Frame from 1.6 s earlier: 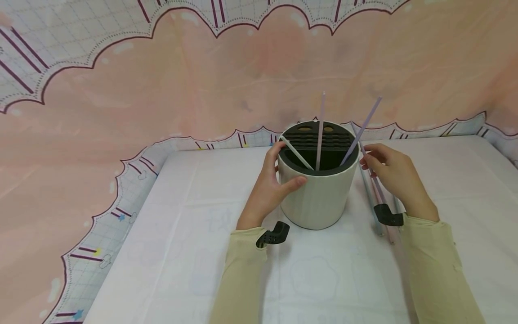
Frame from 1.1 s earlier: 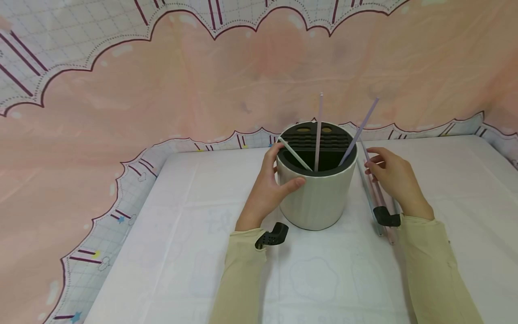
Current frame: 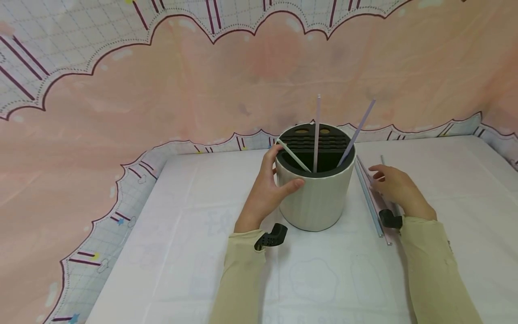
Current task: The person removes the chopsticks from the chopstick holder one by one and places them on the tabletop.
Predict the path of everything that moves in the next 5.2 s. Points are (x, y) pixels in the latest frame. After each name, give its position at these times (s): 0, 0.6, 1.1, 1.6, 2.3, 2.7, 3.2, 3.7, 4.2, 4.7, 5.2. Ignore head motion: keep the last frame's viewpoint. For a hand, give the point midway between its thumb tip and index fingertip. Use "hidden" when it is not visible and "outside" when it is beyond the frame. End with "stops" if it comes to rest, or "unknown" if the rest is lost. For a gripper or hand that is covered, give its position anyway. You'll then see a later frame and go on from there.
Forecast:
purple chopstick: (356, 134) (356, 134) (347, 134) (354, 137) (364, 132) (375, 124) (377, 122) (380, 123) (381, 124) (369, 126) (385, 121)
right hand: (363, 176) (349, 140) (335, 138) (334, 147) (349, 134) (362, 125) (364, 124) (369, 124) (367, 126) (355, 132) (372, 124)

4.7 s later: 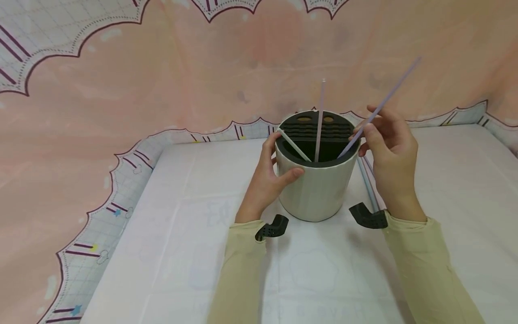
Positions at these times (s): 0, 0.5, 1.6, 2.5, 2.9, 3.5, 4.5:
purple chopstick: (377, 111) (399, 98) (475, 118) (420, 153) (414, 173) (415, 187) (415, 187)
right hand: (362, 117) (382, 108) (487, 95) (411, 146) (405, 164) (403, 161) (355, 123)

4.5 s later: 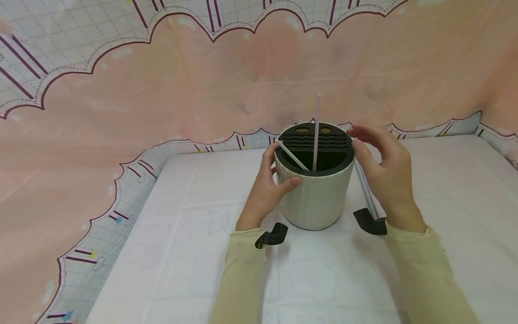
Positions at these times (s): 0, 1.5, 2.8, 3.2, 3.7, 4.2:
pink chopstick: (316, 132) (343, 130) (441, 125) (446, 128) (380, 170) (360, 194)
right hand: (349, 133) (325, 147) (479, 103) (468, 109) (385, 141) (352, 169)

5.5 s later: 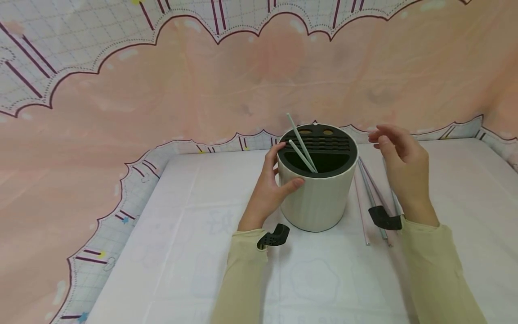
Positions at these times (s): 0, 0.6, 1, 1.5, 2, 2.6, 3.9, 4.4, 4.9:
green chopstick: (302, 142) (302, 142) (299, 153) (309, 154) (349, 131) (432, 119) (398, 170) (386, 193) (385, 193)
right hand: (372, 133) (319, 151) (305, 166) (314, 169) (338, 145) (428, 114) (395, 148) (379, 178) (375, 159)

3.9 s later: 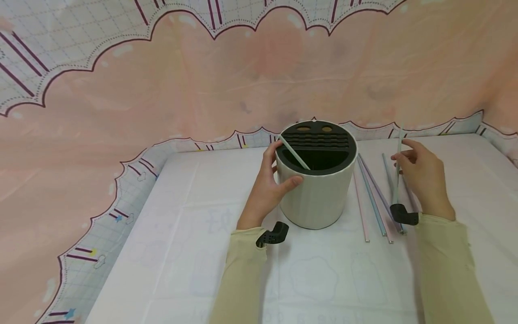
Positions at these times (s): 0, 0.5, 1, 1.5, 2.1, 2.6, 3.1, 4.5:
green chopstick: (397, 167) (385, 191) stops
green chopstick: (295, 153) (295, 153) (295, 153) (295, 153) (291, 152) (308, 146) (394, 121) (412, 163)
right hand: (395, 145) (379, 176) (374, 157) (358, 134) (302, 162) (306, 163) (372, 126) (407, 150)

